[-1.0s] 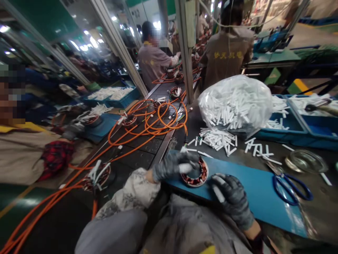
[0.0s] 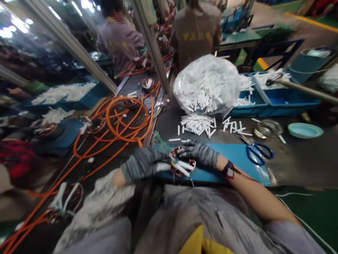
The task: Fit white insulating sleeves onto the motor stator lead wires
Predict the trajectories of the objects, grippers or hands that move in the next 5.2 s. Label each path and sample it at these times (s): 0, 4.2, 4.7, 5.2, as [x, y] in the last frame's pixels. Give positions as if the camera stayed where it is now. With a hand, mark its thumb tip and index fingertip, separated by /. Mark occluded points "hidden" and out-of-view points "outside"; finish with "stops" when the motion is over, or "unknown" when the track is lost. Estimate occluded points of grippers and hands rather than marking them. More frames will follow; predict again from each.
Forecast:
copper-wound stator with orange cable: [182, 161] [186, 166] [188, 166] [190, 165]
left hand: [168, 165]/[171, 163] [189, 160]/[198, 150] [196, 162]/[197, 149] [192, 162]/[190, 156]
right hand: [186, 155]/[178, 158] [191, 160]/[188, 163] [193, 161]/[186, 156] [195, 160]/[192, 154]

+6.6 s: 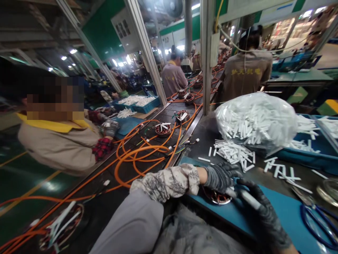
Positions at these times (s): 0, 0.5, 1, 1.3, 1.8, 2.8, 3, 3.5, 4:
copper-wound stator with orange cable: [218, 191] [213, 187] [209, 182] [204, 177] [220, 171] [210, 164] [208, 165] [196, 164] [194, 167]
white insulating sleeve: hidden hidden hidden hidden hidden hidden [239, 183] [229, 183] hidden

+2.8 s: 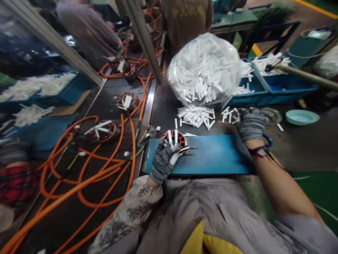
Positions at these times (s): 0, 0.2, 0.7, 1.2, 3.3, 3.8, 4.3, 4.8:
copper-wound stator with orange cable: [173, 143] [172, 146] [157, 153] [158, 156] outside stops
copper-wound stator with orange cable: [127, 102] [127, 102] [127, 102] [127, 102] [127, 102] [147, 124] [176, 156] [179, 156]
white insulating sleeve: hidden [206, 144] [198, 148] hidden hidden hidden hidden hidden
left hand: [175, 152]/[178, 148] [178, 152]/[179, 148] [180, 151]/[181, 146] [181, 154]/[184, 149] [132, 130]/[119, 122] unknown
right hand: [234, 117]/[234, 115] [212, 141]/[207, 139] [204, 154]/[197, 151] unknown

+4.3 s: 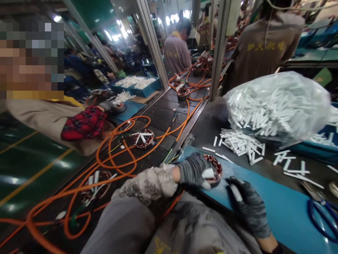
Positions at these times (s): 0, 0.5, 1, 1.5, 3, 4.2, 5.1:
copper-wound stator with orange cable: [210, 170] [220, 176] [252, 197] [248, 176] [264, 185] [248, 184] [249, 185]
left hand: [210, 188]/[210, 176] [193, 204]/[191, 172] [181, 162]/[180, 141] [220, 172]/[230, 157] [238, 180]/[240, 166] unknown
right hand: [231, 185]/[230, 177] [222, 185]/[212, 175] [229, 176]/[223, 171] [257, 184]/[253, 176] [260, 188]/[256, 189] [239, 174]/[239, 174] [249, 179]/[233, 167]

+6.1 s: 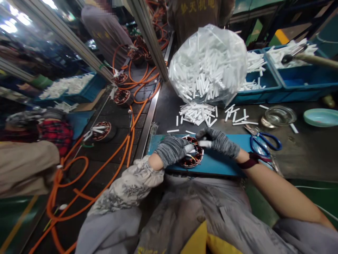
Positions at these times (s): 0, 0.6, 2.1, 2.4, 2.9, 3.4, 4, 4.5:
left hand: [193, 145]/[188, 147] [201, 146]/[195, 136] [193, 151]/[200, 142] [188, 150]/[195, 148] [188, 151]/[197, 138] [192, 153]/[191, 153] [199, 158]/[196, 148] [195, 146]/[194, 142]
right hand: [197, 144]/[196, 139] [206, 142]/[205, 138] [197, 151]/[196, 149] [196, 153]/[192, 150] [193, 154]/[191, 152] [195, 152]/[195, 149] [202, 150]/[201, 147] [201, 150]/[200, 147]

